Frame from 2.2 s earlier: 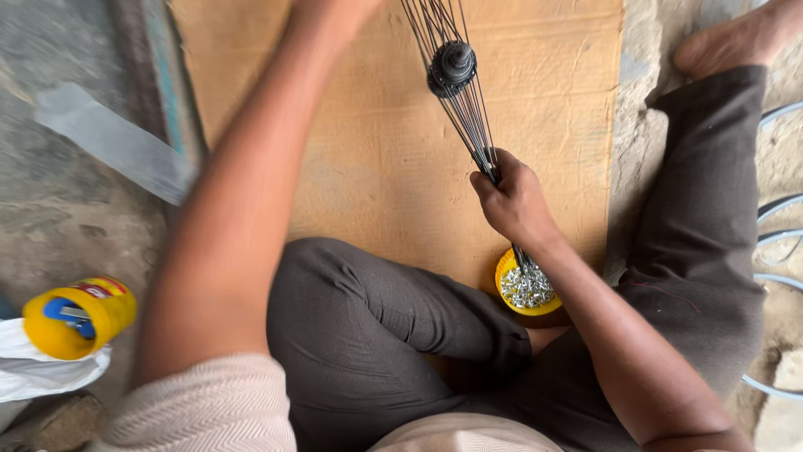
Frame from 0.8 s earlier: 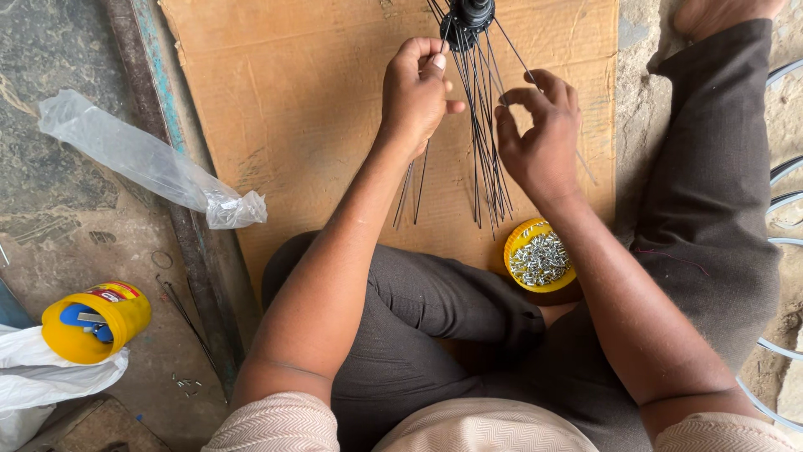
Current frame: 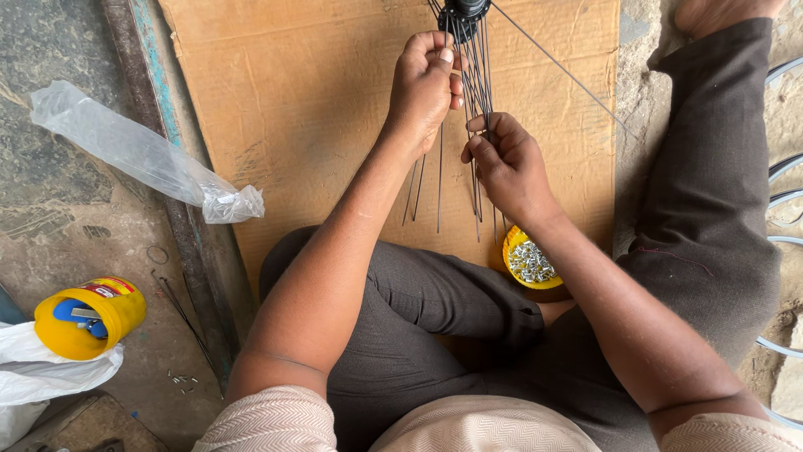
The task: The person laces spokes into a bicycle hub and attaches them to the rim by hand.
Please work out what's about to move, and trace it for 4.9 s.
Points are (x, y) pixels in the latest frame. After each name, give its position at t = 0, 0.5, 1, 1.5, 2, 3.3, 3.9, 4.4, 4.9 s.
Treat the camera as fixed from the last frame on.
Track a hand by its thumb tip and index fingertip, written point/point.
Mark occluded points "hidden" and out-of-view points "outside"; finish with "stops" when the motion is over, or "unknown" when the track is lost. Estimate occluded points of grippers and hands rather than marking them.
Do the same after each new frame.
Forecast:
black bicycle hub with spokes: (464, 13) (466, 15) (463, 16) (464, 10) (459, 15) (476, 17) (468, 3) outside (486, 15)
left hand: (446, 49)/(452, 41) (456, 63)/(449, 37) (455, 54)/(452, 58) (469, 64)/(457, 53) (456, 65)/(443, 46) (489, 93)/(486, 94) (486, 80)/(489, 78) (477, 73)/(483, 68) (476, 85)/(472, 76)
right hand: (474, 139)/(470, 129) (482, 133)/(478, 130) (479, 134)/(485, 125) (489, 125)/(490, 118) (500, 124)/(497, 115) (520, 107)/(524, 102) (486, 137)/(511, 74) (485, 133)/(504, 74) (539, 57)/(544, 51)

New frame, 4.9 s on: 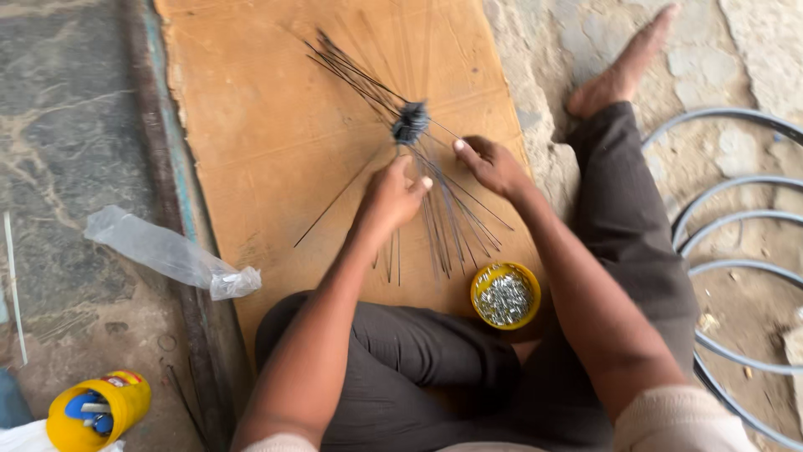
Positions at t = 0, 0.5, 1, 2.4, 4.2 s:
black bicycle hub with spokes: (410, 123) (446, 132) (518, 153) stops
black bicycle rim: (734, 232) (734, 232) outside outside outside
left hand: (415, 169)/(412, 164) (441, 193)/(423, 187) (439, 216)/(432, 202) outside outside
right hand: (454, 142)/(463, 139) (438, 171)/(438, 169) (724, 226)/(725, 232) outside outside/(775, 248)

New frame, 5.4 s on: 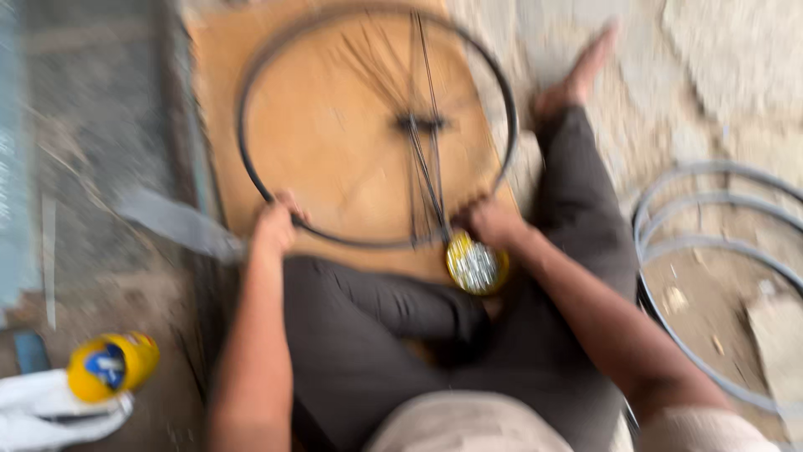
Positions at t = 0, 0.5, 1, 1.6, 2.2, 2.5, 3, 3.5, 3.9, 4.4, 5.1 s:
black bicycle hub with spokes: (420, 123) (420, 123) (420, 123) (420, 123) (411, 92) (411, 98) (433, 110) (414, 201) (477, 275) (500, 301) (453, 207)
black bicycle rim: (376, 126) (374, 139) (376, 163) (375, 146) stops
yellow bowl of spoke nipples: (476, 262) (476, 262) (499, 282) (481, 251) stops
left hand: (293, 193)/(290, 191) (302, 225)/(300, 223) (302, 234)/(300, 231) (387, 178)/(369, 167) (404, 165)/(402, 178) (395, 171)/(407, 183) (354, 161)/(359, 168) (343, 166)/(393, 179) (388, 182)/(441, 172) (402, 205)/(441, 194) (388, 134)/(401, 138)
right hand: (460, 229)/(451, 225) (490, 239)/(485, 228) (489, 238)/(490, 218) (453, 174)/(462, 151) (410, 167)/(408, 173) (405, 173)/(416, 181) (411, 172)/(413, 175) (445, 245)/(446, 255) (568, 320)/(549, 267) (638, 315)/(595, 275) (576, 278)/(543, 229)

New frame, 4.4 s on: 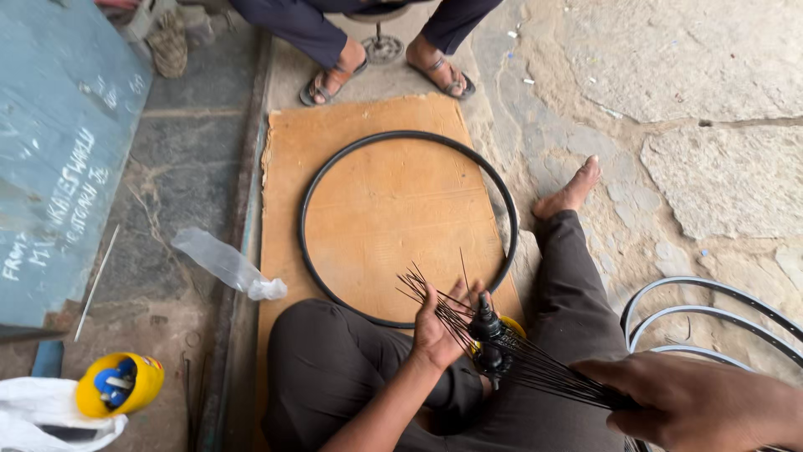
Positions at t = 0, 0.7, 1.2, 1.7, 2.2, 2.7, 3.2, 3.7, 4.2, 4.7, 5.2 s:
black bicycle hub with spokes: (489, 339) (470, 297) (402, 244) (402, 218) (401, 217) (411, 217) (422, 217) stops
left hand: (426, 281)/(461, 278) (427, 222)/(436, 226) (398, 183)/(397, 187) (404, 170)/(402, 173) (388, 193)/(381, 193) (367, 191)/(403, 184) (407, 200)/(410, 195) (422, 226)/(420, 228) stops
right hand: (638, 431)/(597, 382) (579, 384)/(550, 330) (412, 299)/(415, 307) (405, 272)/(408, 279) (413, 271)/(413, 273) (421, 276)/(419, 277) (431, 277)/(428, 279) (425, 275)/(423, 276) stops

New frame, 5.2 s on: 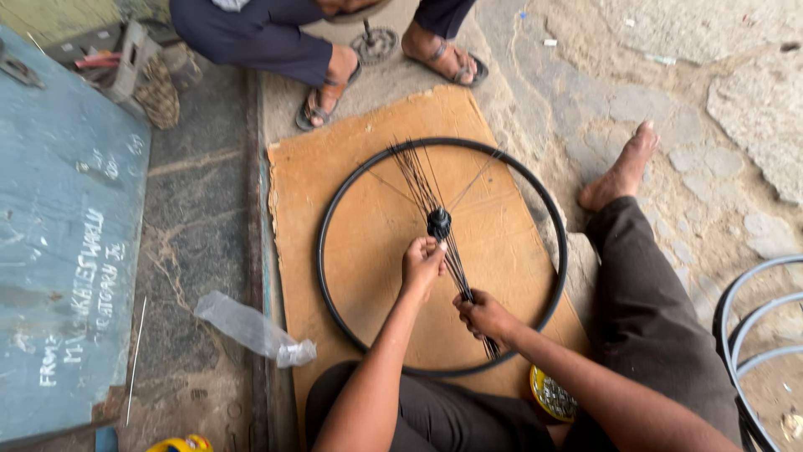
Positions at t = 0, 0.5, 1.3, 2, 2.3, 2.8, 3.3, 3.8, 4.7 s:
left hand: (444, 245)/(437, 243) (436, 240)/(427, 238) (390, 317)/(339, 198) outside outside outside outside (670, 371)/(694, 353) (336, 377)/(349, 326)

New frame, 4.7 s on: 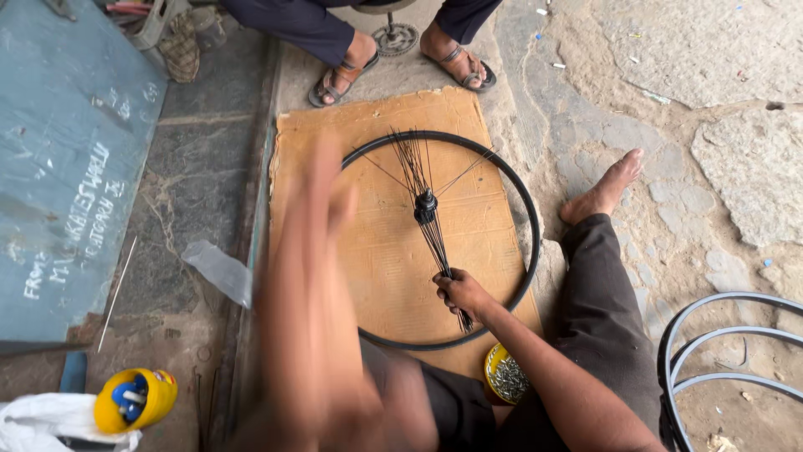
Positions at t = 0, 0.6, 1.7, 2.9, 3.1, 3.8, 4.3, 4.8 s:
black bicycle hub with spokes: (425, 207) (427, 214) (435, 214) (435, 229) (439, 218) (431, 214) stops
left hand: (292, 297)/(315, 266) (503, 337)/(451, 245) (368, 232)/(393, 225) (425, 257)/(425, 264) (423, 240)/(424, 237) (432, 231)/(429, 231) (434, 230)/(431, 228) (418, 219)/(419, 215)
right hand: (436, 277)/(436, 283) (443, 292)/(442, 285) (444, 284)/(445, 291) (447, 300)/(444, 304) (447, 289)/(447, 298) (436, 256)/(452, 233) (470, 239)/(469, 230) (461, 243)/(463, 247)

